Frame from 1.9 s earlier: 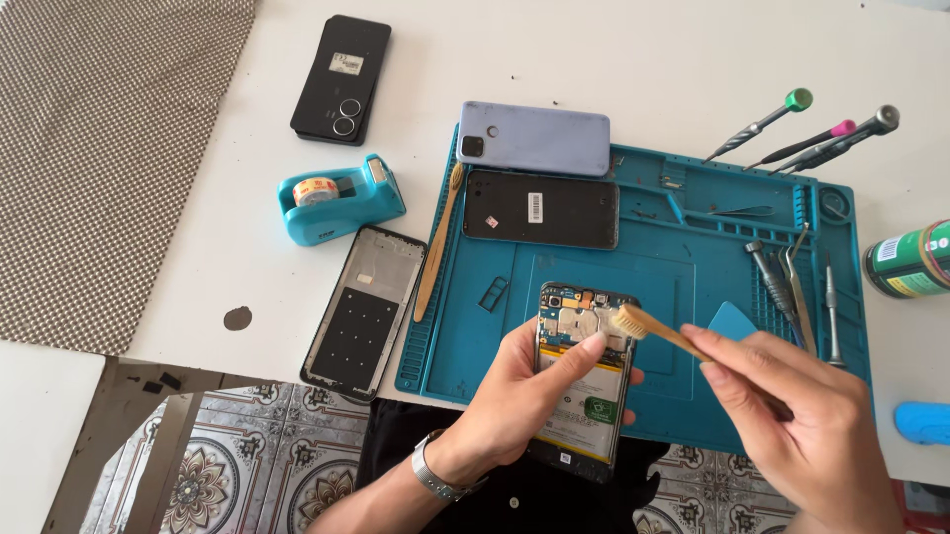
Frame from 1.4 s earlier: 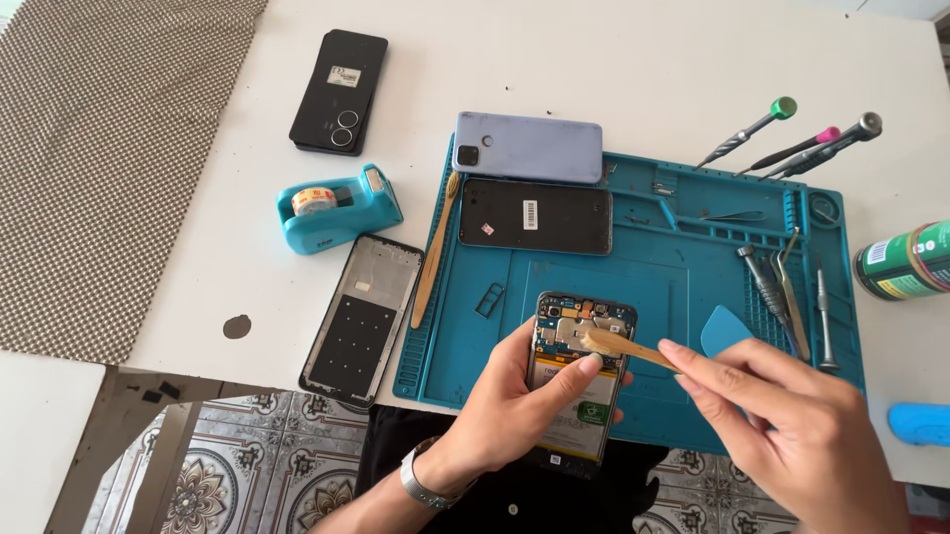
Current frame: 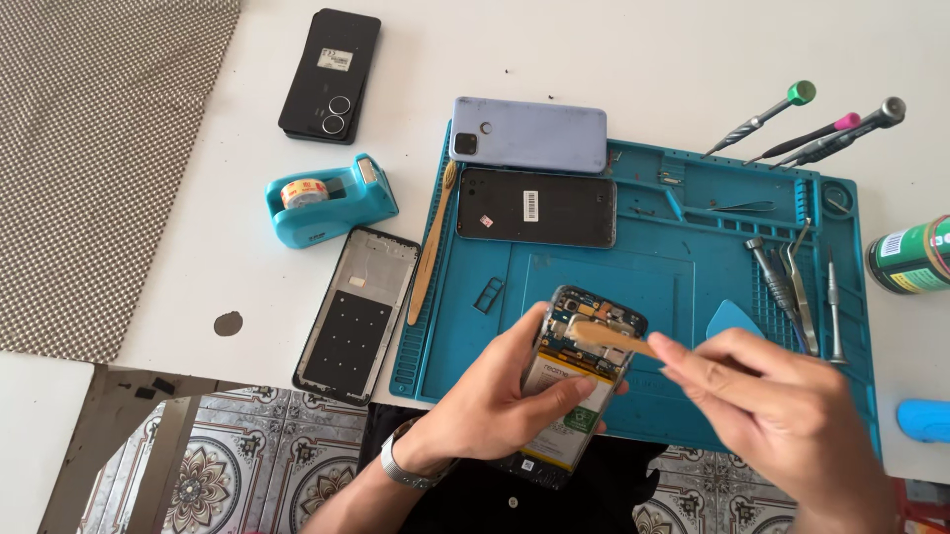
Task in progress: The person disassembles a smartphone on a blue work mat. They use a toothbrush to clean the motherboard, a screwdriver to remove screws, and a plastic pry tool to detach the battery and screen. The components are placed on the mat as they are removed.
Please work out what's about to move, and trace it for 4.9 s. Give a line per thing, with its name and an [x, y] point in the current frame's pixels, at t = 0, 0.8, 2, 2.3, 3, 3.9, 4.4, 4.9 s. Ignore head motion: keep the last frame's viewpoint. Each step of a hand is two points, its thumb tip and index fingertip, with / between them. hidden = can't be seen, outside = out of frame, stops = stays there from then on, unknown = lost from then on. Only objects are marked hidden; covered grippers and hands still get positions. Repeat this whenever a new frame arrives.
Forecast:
bamboo toothbrush: [665, 355] [682, 373] [664, 390] [645, 396] [635, 417] [666, 378] [684, 379] [705, 395]
left hand: [587, 383]/[598, 327] [575, 380]/[582, 318] [591, 391]/[590, 330] [609, 383]/[603, 315] [606, 392]/[598, 331] [585, 377]/[589, 329] [579, 369]/[579, 325] [593, 384]/[601, 322]
right hand: [682, 388]/[663, 341] [702, 402]/[681, 354] [685, 423]/[661, 372] [639, 409]/[636, 344] [622, 424]/[620, 367] [687, 402]/[649, 363] [697, 405]/[665, 358] [723, 419]/[705, 381]

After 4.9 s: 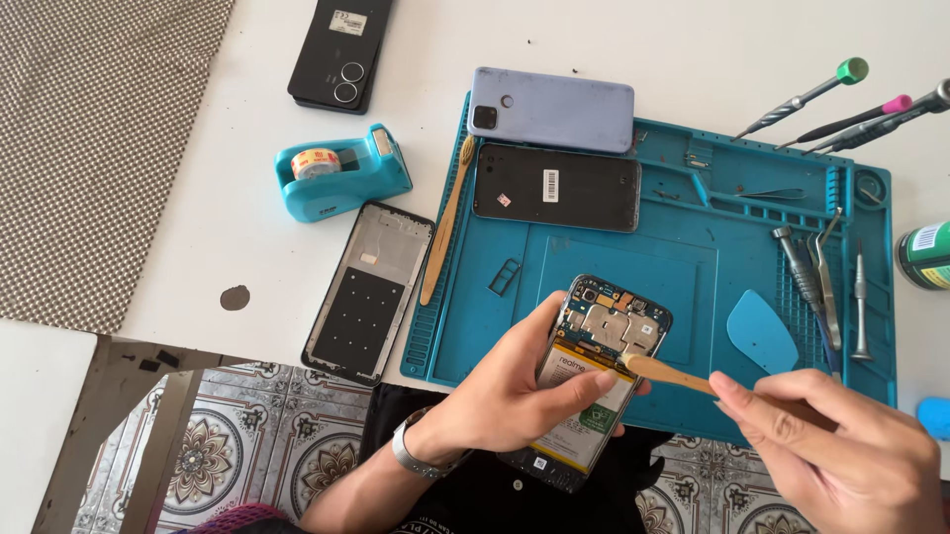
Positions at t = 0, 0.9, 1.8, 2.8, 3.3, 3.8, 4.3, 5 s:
opened smartphone with exposed battery: [588, 383] [609, 416] [599, 394] [605, 398] [598, 364] [596, 358] [581, 328] [552, 305]
bamboo toothbrush: [718, 392] [720, 336] [696, 291] [713, 307] [669, 315] [653, 317] [693, 301] [666, 356]
left hand: [608, 380]/[617, 315] [632, 429]/[632, 369] [628, 390]/[628, 340] [627, 394]/[639, 340] [612, 352]/[619, 294] [611, 347]/[626, 302] [522, 275]/[609, 267] [462, 278]/[560, 241]
right hand: [736, 416]/[720, 377] [683, 356]/[678, 346] [665, 339]/[661, 322] [663, 339]/[661, 311] [688, 335]/[680, 296] [668, 350]/[653, 307] [710, 325]/[708, 293] [615, 370]/[628, 335]

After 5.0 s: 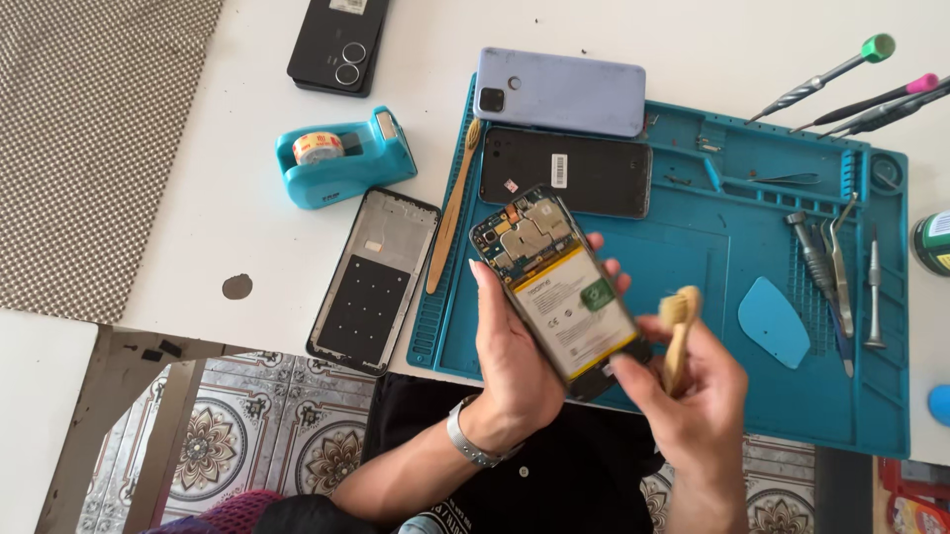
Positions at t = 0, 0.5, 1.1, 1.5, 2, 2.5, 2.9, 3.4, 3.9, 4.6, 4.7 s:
opened smartphone with exposed battery: [561, 294] [548, 289] [605, 321] [608, 342] [593, 335] [616, 311] stops
bamboo toothbrush: [677, 347] [699, 338] [734, 279] stops
dark gray precision screwdriver: [812, 255] [812, 255] [812, 255] [812, 255] [812, 255] [832, 259] [858, 298] [843, 311] [810, 254] [791, 241] [776, 256]
left hand: [470, 266]/[573, 228] [455, 268]/[546, 220] [645, 369]/[594, 255] [583, 408]/[550, 249] [571, 381]/[536, 274] [595, 361]/[565, 251] [611, 340]/[595, 243] [667, 373]/[669, 311] [657, 386]/[658, 321] stops
right hand: [625, 362]/[639, 326] [689, 355]/[659, 320] [646, 409]/[687, 283] [643, 403]/[667, 310] [628, 389]/[648, 304] [810, 268]/[828, 256] [821, 322]/[911, 290] [777, 331]/[884, 324] [748, 288]/[845, 270] [731, 278]/[827, 256] [714, 291]/[763, 276]

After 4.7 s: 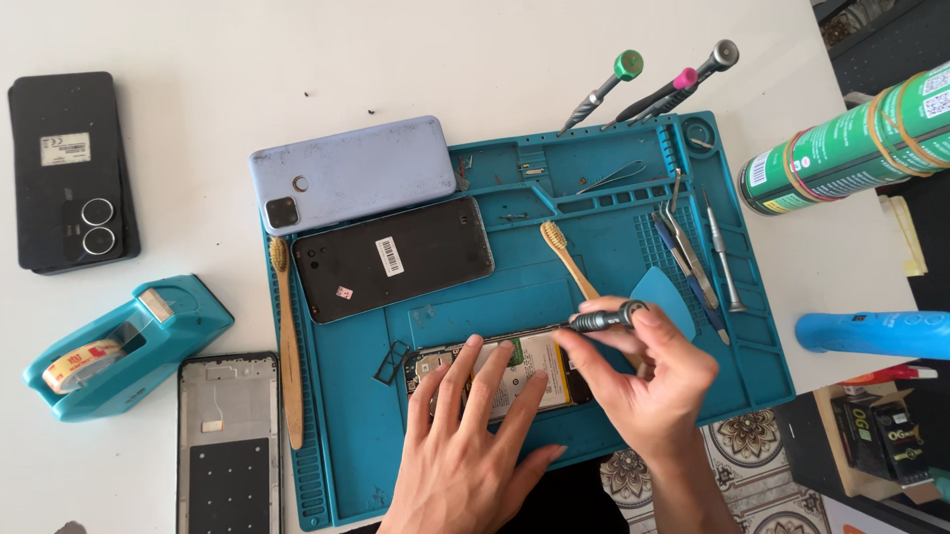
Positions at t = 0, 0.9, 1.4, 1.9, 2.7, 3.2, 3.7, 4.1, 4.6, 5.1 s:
dark gray precision screwdriver: [601, 320] [611, 315] [605, 333] [614, 346] [664, 379] [639, 376] [635, 384] [607, 403] [627, 386] [629, 396]
left hand: [559, 453]/[537, 378] [565, 452]/[541, 378] [562, 453]/[541, 380] [561, 454]/[540, 382] [459, 408]/[462, 400] [413, 398]/[411, 376] [522, 475]/[532, 438] [504, 437]/[488, 380] [523, 450]/[455, 366] [517, 446]/[440, 366]
right hand: [574, 337]/[605, 319] [587, 323]/[630, 312] [583, 351]/[643, 326] [594, 359]/[662, 333] [660, 367]/[744, 370] [625, 368]/[700, 357] [611, 369]/[677, 369] [587, 387]/[654, 357] [602, 377]/[697, 369] [616, 398]/[692, 390]

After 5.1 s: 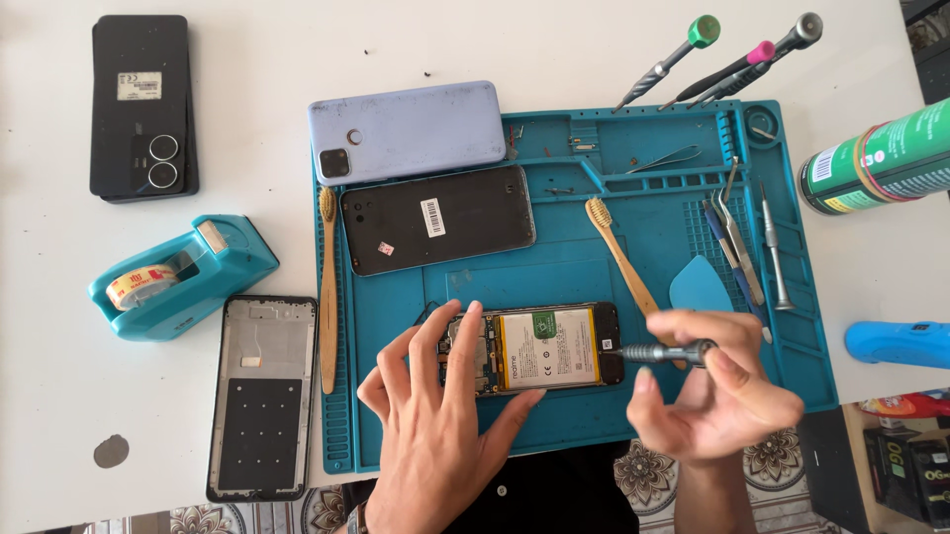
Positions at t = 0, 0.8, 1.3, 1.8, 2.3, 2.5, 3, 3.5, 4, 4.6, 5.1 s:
dark gray precision screwdriver: [659, 353] [660, 351] [679, 353] [669, 346] [649, 354] [663, 343] [671, 342] [670, 341] [663, 387] [691, 369] [691, 382]
left hand: [535, 401]/[468, 313] [531, 396]/[478, 323] [557, 414]/[530, 352] [544, 397]/[484, 304] [539, 416]/[495, 317] [535, 415]/[499, 324] [573, 432]/[557, 376] [548, 417]/[531, 373] [548, 426]/[552, 405] [547, 420]/[541, 395] [553, 424]/[537, 398]
right hand: [641, 365]/[723, 359] [635, 349]/[726, 352] [669, 336]/[755, 349] [653, 337]/[736, 343] [634, 356]/[723, 352] [647, 344]/[733, 333] [658, 339]/[741, 339] [662, 337]/[744, 337] [662, 382]/[746, 373] [687, 362]/[773, 365] [647, 367]/[737, 372]

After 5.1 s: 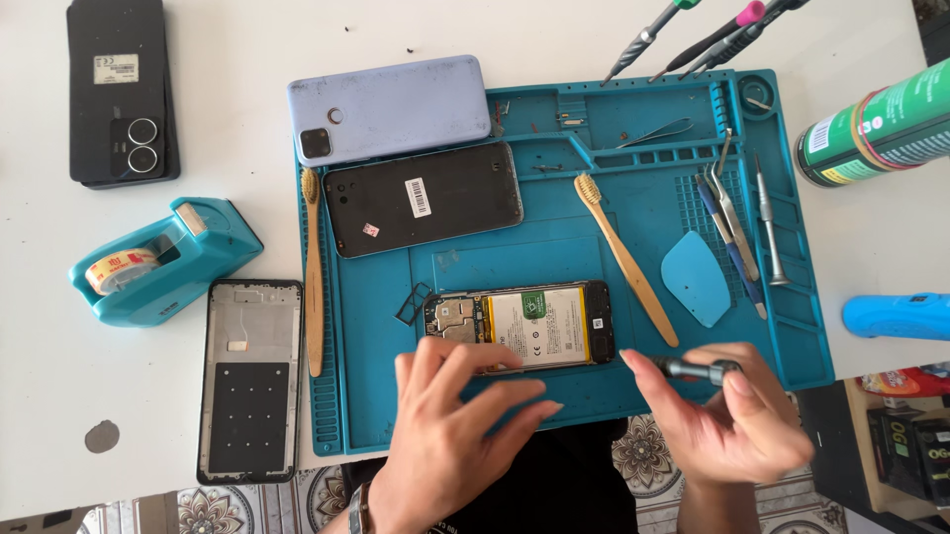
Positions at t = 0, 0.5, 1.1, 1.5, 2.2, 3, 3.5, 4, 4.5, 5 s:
dark gray precision screwdriver: [687, 369] [678, 365] [674, 373] [668, 377] [700, 369] [662, 373] [703, 366] [689, 356] [678, 372] [696, 392]
left hand: [548, 414]/[531, 388] [508, 396]/[461, 298] [502, 392]/[443, 298] [502, 392]/[440, 298] [498, 391]/[451, 301] [501, 391]/[443, 302] [501, 393]/[458, 310] [524, 416]/[500, 353] [519, 413]/[493, 351] [536, 436]/[513, 375]
right hand: [643, 355]/[733, 357] [640, 355]/[716, 340] [645, 381]/[744, 379] [642, 372]/[740, 381] [689, 354]/[789, 374] [647, 377]/[724, 358] [686, 360]/[781, 366] [675, 353]/[760, 348] [657, 368]/[759, 376] [690, 387]/[786, 388]

